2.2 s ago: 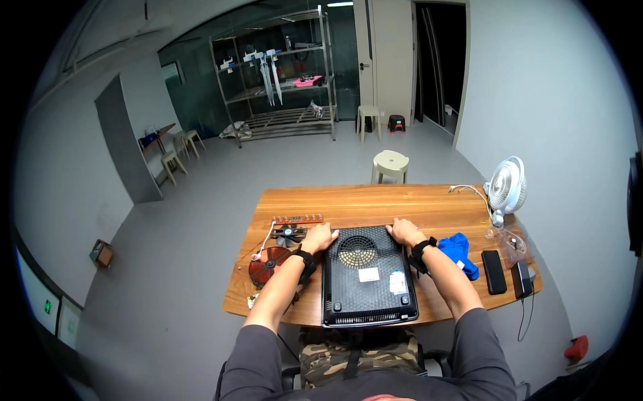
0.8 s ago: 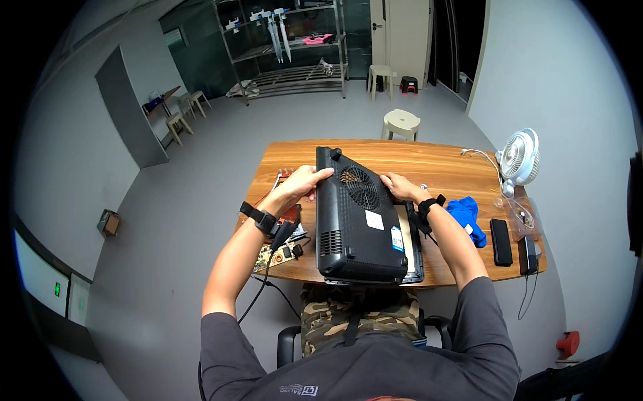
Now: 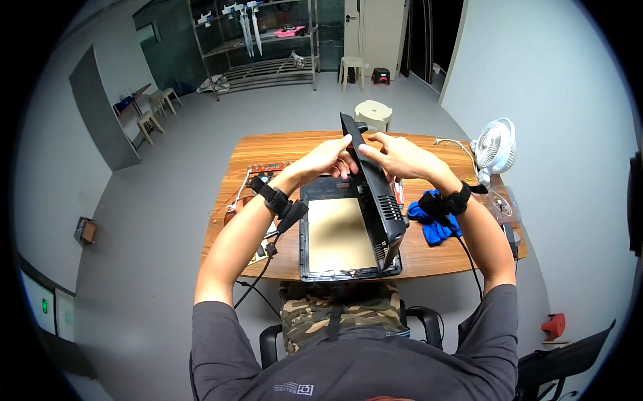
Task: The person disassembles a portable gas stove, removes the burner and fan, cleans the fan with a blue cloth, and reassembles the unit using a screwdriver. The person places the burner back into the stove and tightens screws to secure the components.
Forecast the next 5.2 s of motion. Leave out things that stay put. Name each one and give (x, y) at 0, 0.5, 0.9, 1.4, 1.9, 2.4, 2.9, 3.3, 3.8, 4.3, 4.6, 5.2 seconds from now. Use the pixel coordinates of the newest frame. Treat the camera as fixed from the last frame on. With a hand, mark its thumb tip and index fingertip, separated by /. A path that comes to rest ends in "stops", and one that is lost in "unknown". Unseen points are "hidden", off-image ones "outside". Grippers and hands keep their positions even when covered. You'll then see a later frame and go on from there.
black plastic stove casing: (375, 195) (392, 197) (406, 198) (383, 193) (350, 221) (349, 224) (345, 220) stops
round copper burner coil: (237, 210) (237, 210) (237, 210) (237, 210) (237, 210) (237, 210) (237, 210) (237, 210) (237, 210) (237, 210) (237, 210) (250, 217)
main circuit board: (263, 250) (263, 250) (263, 250) (263, 250) (263, 250) (263, 250) (263, 250) (263, 250) (263, 250) (263, 250) (263, 250) (241, 245)
left hand: (348, 135)/(356, 157) (354, 196)/(351, 196) (357, 212)/(354, 217) (337, 206)/(330, 217) (304, 222)/(298, 229) (304, 224)/(298, 220) (300, 216)/(290, 217) (300, 213)/(289, 215) (299, 214)/(288, 215) (284, 208)/(273, 207) (246, 242)/(235, 238) (254, 269)/(245, 245)
right hand: (361, 150)/(371, 142) (395, 155)/(402, 157) (429, 162)/(424, 166) (425, 163)/(416, 169) (390, 210)/(392, 208) (388, 210)/(392, 207) (382, 204)/(390, 204) (383, 200)/(387, 200) (381, 200)/(383, 198) (387, 190)/(395, 191) (320, 181)/(329, 183) (263, 202)/(273, 200)

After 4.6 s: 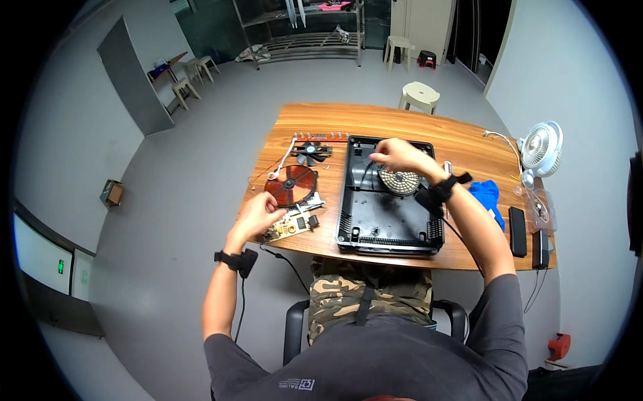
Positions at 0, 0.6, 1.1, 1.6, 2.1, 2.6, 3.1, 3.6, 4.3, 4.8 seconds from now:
round copper burner coil: (291, 185) (292, 187) (293, 184) (306, 177) (318, 154) (386, 145) (413, 163) (404, 170) (402, 173) (400, 175)
main circuit board: (291, 224) (288, 219) (291, 220) (299, 219) (310, 209) (368, 202) (402, 216) (405, 216) (401, 217) (397, 218)
left hand: (285, 212)/(273, 208) (289, 242)/(282, 216) (287, 239)/(282, 216) (288, 236)/(283, 212) (291, 227)/(287, 204) (345, 217)/(343, 192) (378, 229)/(375, 204) (382, 230)/(378, 205) (380, 228)/(380, 202) (386, 225)/(378, 204)
right hand: (370, 157)/(378, 160) (305, 172)/(315, 172) (308, 168)/(315, 173) (321, 159)/(327, 161) (339, 139)/(341, 144) (408, 132)/(406, 138) (429, 153)/(432, 159) (419, 159)/(420, 163) (415, 161)/(420, 167) (415, 169)/(421, 166)

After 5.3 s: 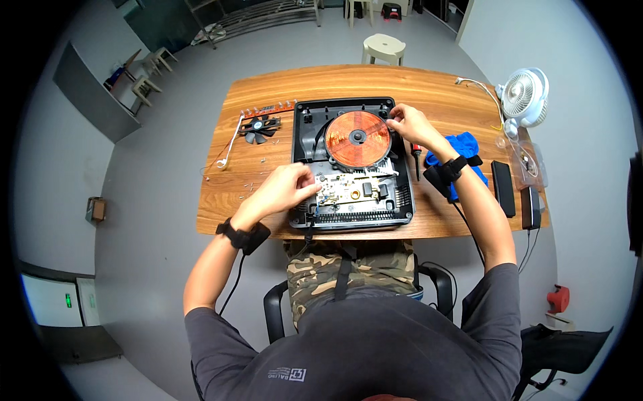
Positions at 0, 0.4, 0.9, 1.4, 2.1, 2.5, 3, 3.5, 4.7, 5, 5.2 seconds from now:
red-handled screwdriver: (416, 151) (416, 151) (416, 151) (416, 151) (413, 134) (392, 94) (310, 107) (294, 124) (305, 130) stops
left hand: (318, 190)/(309, 185) (319, 207)/(307, 208) (315, 211)/(306, 205) (313, 215)/(300, 209) (257, 174)/(256, 171) (267, 167)/(265, 165) (264, 166)/(262, 167) (294, 168)/(292, 164) (299, 167)/(302, 144) stops
right hand: (387, 123)/(392, 115) (393, 123)/(397, 117) (401, 124)/(405, 121) (413, 134)/(423, 136) (414, 126)/(424, 124) (398, 90)/(411, 77) (322, 104)/(334, 90) (304, 118)/(313, 100) (307, 126)/(317, 107) stops

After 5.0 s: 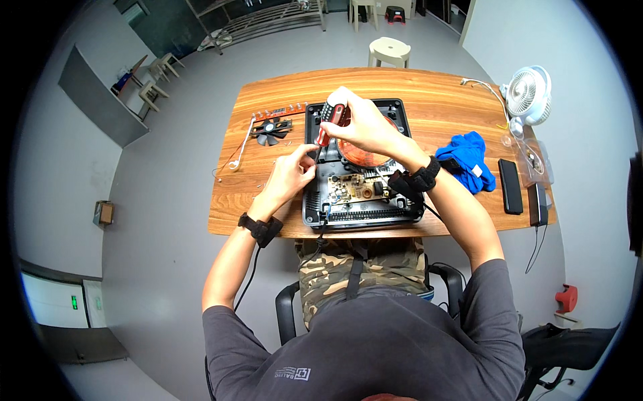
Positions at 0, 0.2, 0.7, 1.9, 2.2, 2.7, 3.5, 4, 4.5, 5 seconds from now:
red-handled screwdriver: (328, 126) (328, 126) (332, 127) (355, 128) (352, 131) (349, 133) (340, 139) (338, 141) (334, 141) (325, 147)
left hand: (314, 168)/(316, 148) (315, 167)/(316, 149) (315, 165)/(317, 145) (332, 214)/(325, 170) (331, 209)/(326, 167) (329, 202)/(325, 152) stops
right hand: (323, 127)/(331, 108) (324, 127)/(333, 107) (327, 128)/(335, 109) (350, 128)/(360, 115) (346, 132)/(356, 114) (343, 134)/(353, 116) (333, 146)/(340, 126) (331, 148)/(336, 128) (328, 149)/(331, 127) (317, 141)/(327, 129)

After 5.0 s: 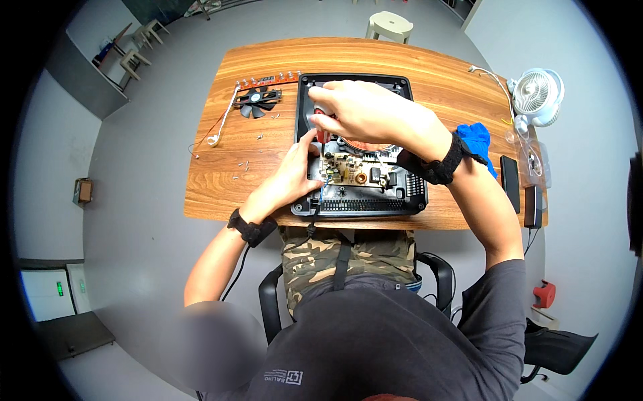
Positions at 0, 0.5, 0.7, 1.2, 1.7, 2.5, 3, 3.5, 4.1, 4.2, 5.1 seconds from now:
red-handled screwdriver: (323, 126) (323, 134) (324, 135) (322, 136) (324, 134) (327, 136) (326, 138) (321, 140) (325, 139) stops
left hand: (321, 183)/(314, 131) (319, 184)/(315, 132) (320, 184)/(316, 134) (320, 183)/(316, 136) (318, 183)/(316, 134) (319, 182)/(318, 139) (319, 181)/(317, 146) stops
right hand: (314, 119)/(327, 104) (315, 116)/(334, 108) (314, 124)/(320, 111) (310, 122)/(321, 109) (315, 118)/(322, 105) (313, 118)/(340, 115) (310, 120)/(331, 115) (306, 122)/(319, 108) (308, 119)/(327, 110) (311, 118)/(334, 113) (320, 127)/(324, 119)

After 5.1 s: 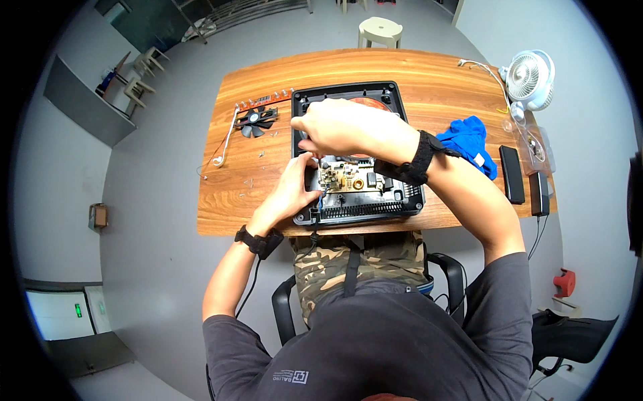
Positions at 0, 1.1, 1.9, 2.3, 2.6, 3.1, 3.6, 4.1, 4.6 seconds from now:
red-handled screwdriver: (318, 154) (318, 155) (318, 156) (318, 158) (316, 157) (317, 155) (317, 156) (319, 151) (330, 132)
left hand: (319, 192)/(314, 159) (320, 192)/(315, 160) (319, 192)/(315, 157) (320, 193)/(315, 156) (320, 192)/(317, 160) (260, 169)/(260, 164) (265, 168)/(265, 166) (282, 164)/(280, 160) (300, 165)/(302, 160)
right hand: (311, 140)/(315, 132) (318, 142)/(323, 130) (307, 142)/(316, 126) (319, 153)/(310, 134) (317, 138)/(321, 134) (316, 138)/(318, 130) (318, 134)/(319, 132) (318, 140)/(322, 127) (339, 129)/(338, 112)

